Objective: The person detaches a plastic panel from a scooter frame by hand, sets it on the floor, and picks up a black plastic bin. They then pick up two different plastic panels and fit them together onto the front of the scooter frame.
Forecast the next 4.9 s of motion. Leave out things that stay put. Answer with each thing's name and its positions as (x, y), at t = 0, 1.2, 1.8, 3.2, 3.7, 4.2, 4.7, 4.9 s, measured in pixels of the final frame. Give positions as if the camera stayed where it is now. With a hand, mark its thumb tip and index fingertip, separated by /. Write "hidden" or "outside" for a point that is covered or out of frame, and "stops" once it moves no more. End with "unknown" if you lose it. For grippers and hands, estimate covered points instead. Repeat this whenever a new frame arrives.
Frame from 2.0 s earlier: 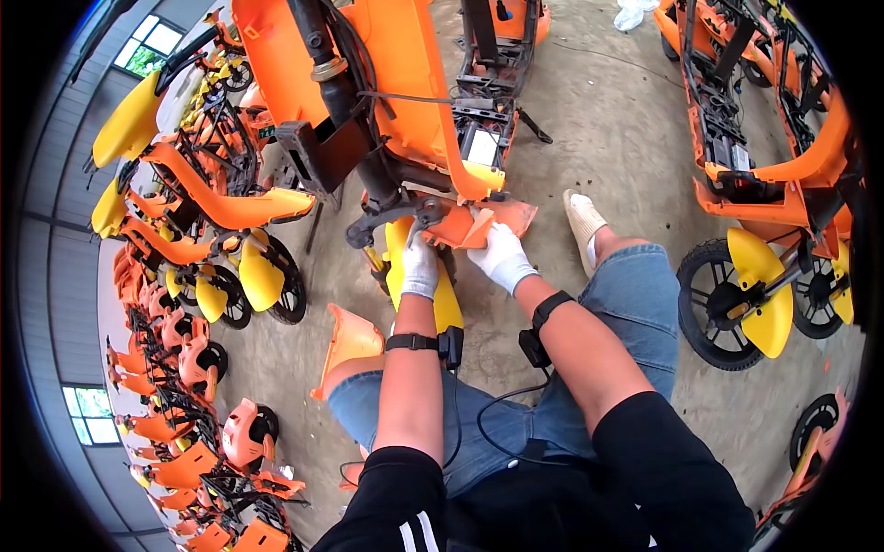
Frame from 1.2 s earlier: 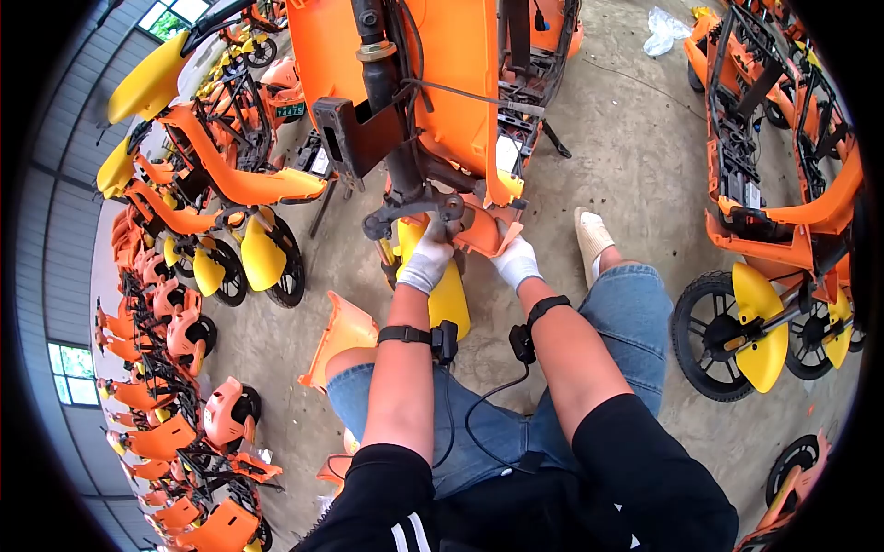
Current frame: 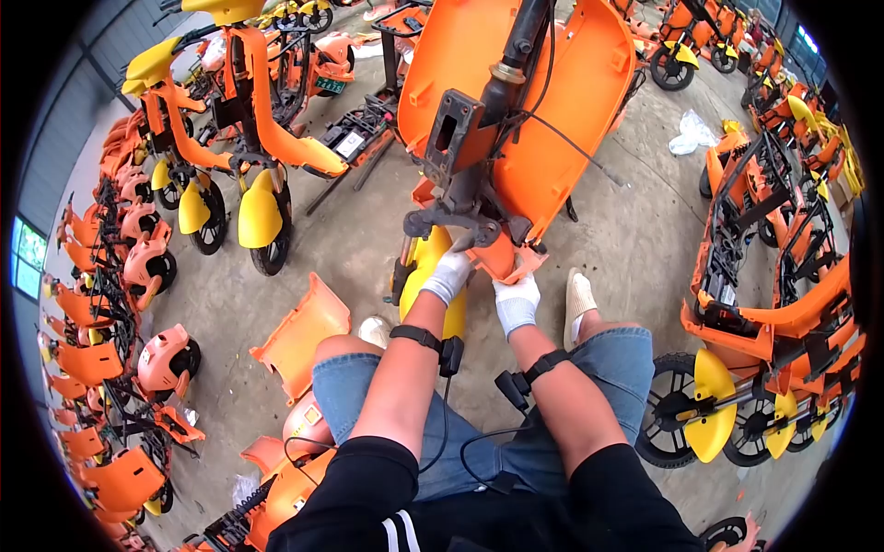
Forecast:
small curved orange lower fork cover: (497, 255) (504, 260) (504, 264) (488, 243) (472, 234) stops
left hand: (471, 245)/(478, 227) (477, 253)/(479, 233) (479, 264)/(481, 247) (476, 279)/(476, 263) (395, 187)/(376, 177) (398, 188)/(397, 162) (397, 173)/(402, 151) (397, 174)/(401, 151)
right hand: (493, 270)/(510, 257) (497, 275)/(523, 268) (496, 267)/(512, 255) (488, 254)/(507, 232) (493, 263)/(505, 232) (512, 245)/(507, 228) (499, 285)/(518, 267) (505, 281)/(529, 256)

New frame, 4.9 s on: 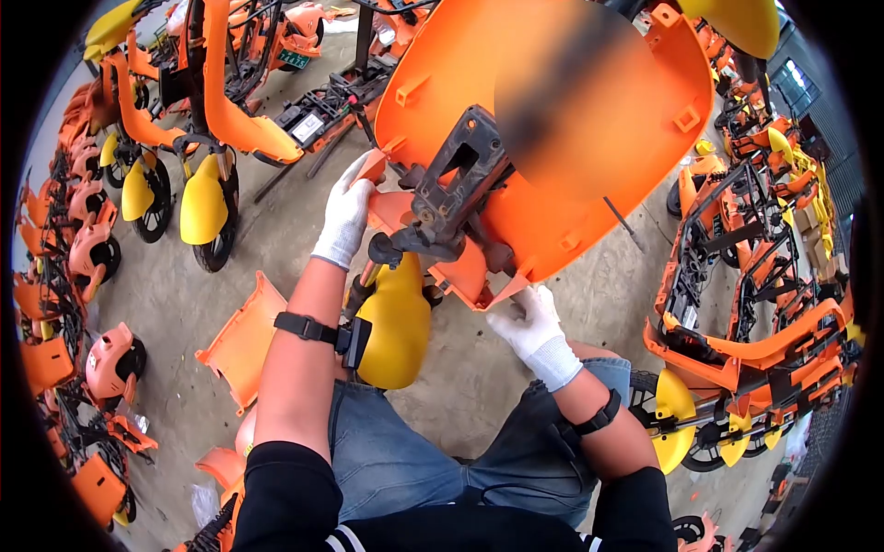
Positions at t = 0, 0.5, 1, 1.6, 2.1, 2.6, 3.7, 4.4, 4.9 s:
small curved orange lower fork cover: (449, 259) (451, 267) (447, 264) (418, 258) (420, 255) (419, 254) (451, 258) (454, 250) (457, 248)
left hand: (367, 180)/(374, 151) (369, 176)/(371, 145) (370, 178)/(375, 146) (360, 178)/(356, 168) (368, 177)/(355, 175) (362, 166)/(368, 158) (351, 142)/(374, 131) (362, 143)/(382, 128) (360, 144)/(379, 130)
right hand: (487, 316)/(511, 285) (520, 339)/(543, 290) (514, 293)/(541, 250) (539, 280)/(551, 250) (533, 288)/(548, 249) (477, 303)/(552, 244) (472, 293)/(529, 244) (471, 294)/(515, 248) (476, 291)/(522, 251)

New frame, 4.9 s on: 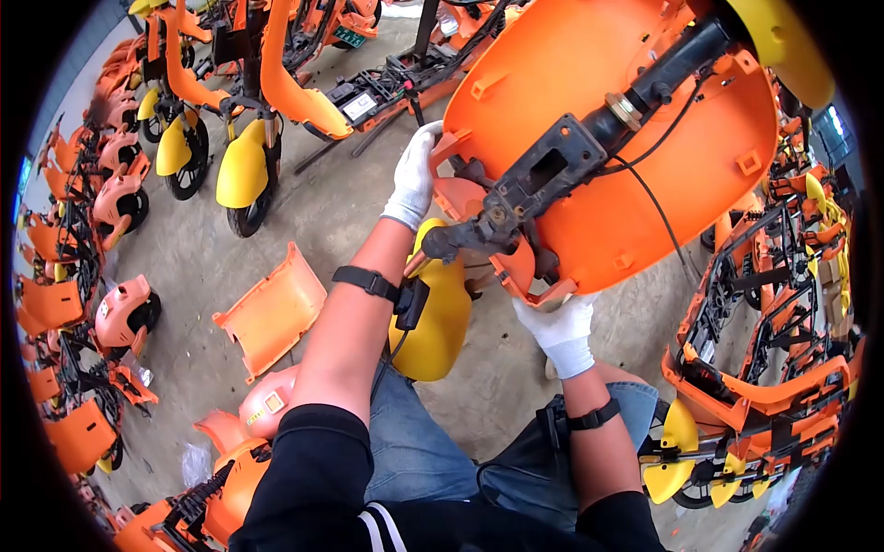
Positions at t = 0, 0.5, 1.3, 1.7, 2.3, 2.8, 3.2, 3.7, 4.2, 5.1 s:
small curved orange lower fork cover: (500, 248) (494, 243) (491, 215) stops
black plastic bin: hidden hidden hidden hidden hidden hidden (427, 440) (428, 450) (429, 474) (269, 405)
left hand: (427, 130)/(447, 119) (404, 157)/(419, 148) (139, 532)/(124, 509) (256, 521)/(236, 508) (259, 487)/(256, 484) (259, 478)/(255, 469) (260, 480)/(253, 470) (259, 482)/(251, 471) (282, 545)/(254, 523) (280, 536)/(261, 509)
right hand: (522, 295)/(573, 262) (520, 316)/(565, 283) (462, 430)/(461, 403) (471, 441)/(468, 434) (457, 448)/(462, 442) (447, 480)/(452, 478) (443, 496)/(448, 491) (451, 472)/(458, 456) (460, 468)/(475, 453) (260, 420)/(277, 436)

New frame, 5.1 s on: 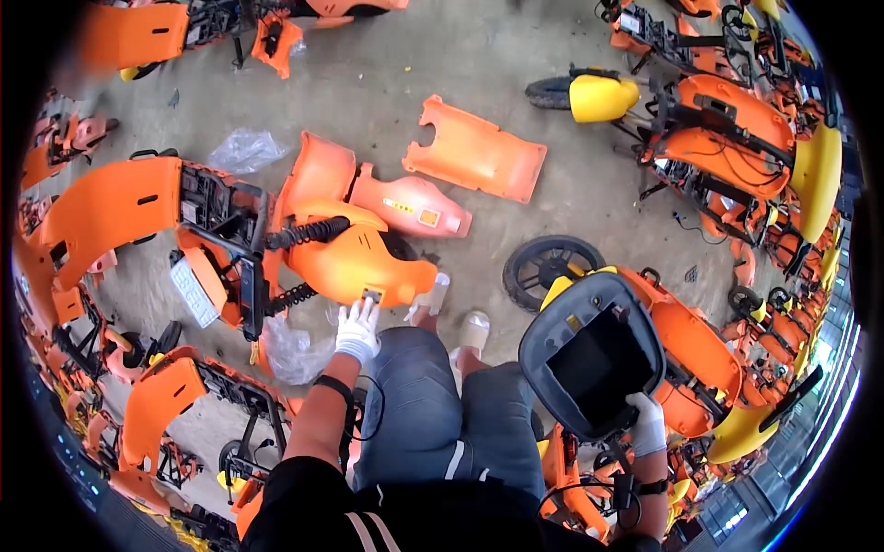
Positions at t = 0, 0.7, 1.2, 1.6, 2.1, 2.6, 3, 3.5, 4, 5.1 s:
black plastic bin: (594, 356) (706, 241) (680, 200) (689, 194) (703, 207) (727, 155) (657, 145) (619, 186) (613, 185) (518, 90)
flat orange panel with round notch: (475, 150) (475, 150) (475, 150) (475, 150) (475, 150) (475, 150) (475, 150) (465, 137) (484, 93) (562, 7)
left hand: (376, 334)/(374, 301) (304, 272)/(300, 267) (373, 118)/(359, 112) (352, 39)/(341, 46) outside outside outside (475, 106)/(465, 101) (523, 59)/(514, 56) outside/(575, 2)
right hand: (635, 396)/(630, 399) (765, 288)/(764, 296) (731, 224)/(731, 226) (740, 218)/(739, 218) (748, 253)/(746, 262) (779, 199)/(778, 217) (707, 179)/(705, 183) (656, 218)/(661, 223) (652, 212)/(655, 214) (477, 103)/(474, 102)

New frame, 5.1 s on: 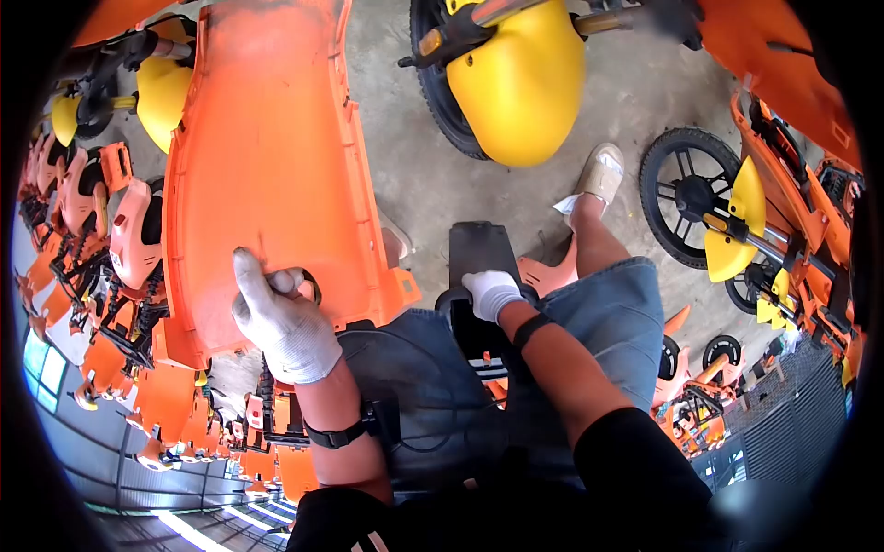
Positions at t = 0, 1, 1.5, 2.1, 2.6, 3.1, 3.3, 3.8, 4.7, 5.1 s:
black plastic bin: (481, 276) hidden hidden hidden (510, 284) stops
flat orange panel with round notch: (274, 186) (305, 143) (327, 95) (357, 106) (315, 130) (279, 115) (292, 104) (302, 132) (290, 124) (397, 230)
large curved orange panel with scuff marks: hidden hidden hidden (486, 332) (472, 317) (459, 315) (465, 316) (449, 310) (437, 306) (435, 305)
left hand: (241, 252)/(275, 270) (249, 206)/(279, 218) (268, 85)/(281, 81) (324, 110)/(320, 103) (623, 203)/(627, 178) (611, 173)/(612, 148) (599, 168)/(599, 143) (313, 126)/(297, 96) (225, 138)/(214, 106) (322, 245)/(366, 209)
right hand: (479, 294)/(474, 288) (578, 280)/(584, 243) (646, 423)/(647, 416) (482, 361)/(480, 360) (494, 329)/(497, 325) (487, 319)/(490, 315) (489, 325)/(492, 321) (484, 310)/(484, 308) (474, 308)/(473, 312) (469, 310)/(470, 310)

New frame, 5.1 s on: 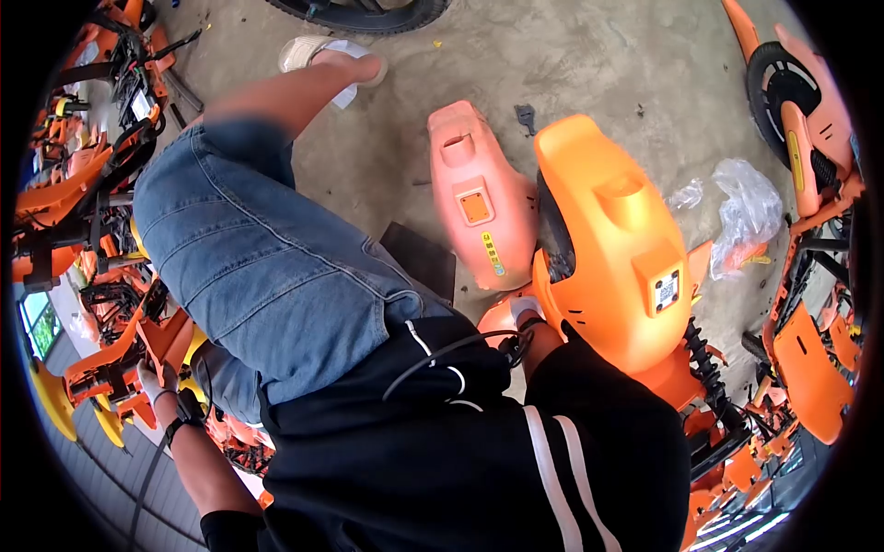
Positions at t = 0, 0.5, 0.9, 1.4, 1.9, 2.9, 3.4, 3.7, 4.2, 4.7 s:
flat orange panel with round notch: (166, 338) (164, 340) (157, 328) (161, 314) (169, 288) (149, 329) (162, 321) (166, 335) (174, 351) hidden
large curved orange panel with scuff marks: (500, 317) (513, 329) (522, 318) (544, 349) (543, 389) (257, 436) (55, 382) (69, 435) (106, 426) (203, 479)
left hand: (143, 358)/(145, 342) (147, 355)/(144, 346) (143, 348)/(142, 338) (136, 342)/(140, 332) (140, 313)/(146, 302) (132, 331)/(143, 327) (152, 322)/(153, 317) (153, 338)/(158, 331) (162, 344)/(160, 342) (162, 329)/(168, 322)
right hand: (509, 299)/(520, 296) (512, 316)/(522, 306) (506, 319)/(511, 315) (509, 374)/(513, 373) (530, 417)/(534, 419) (526, 538)/(532, 533) unknown

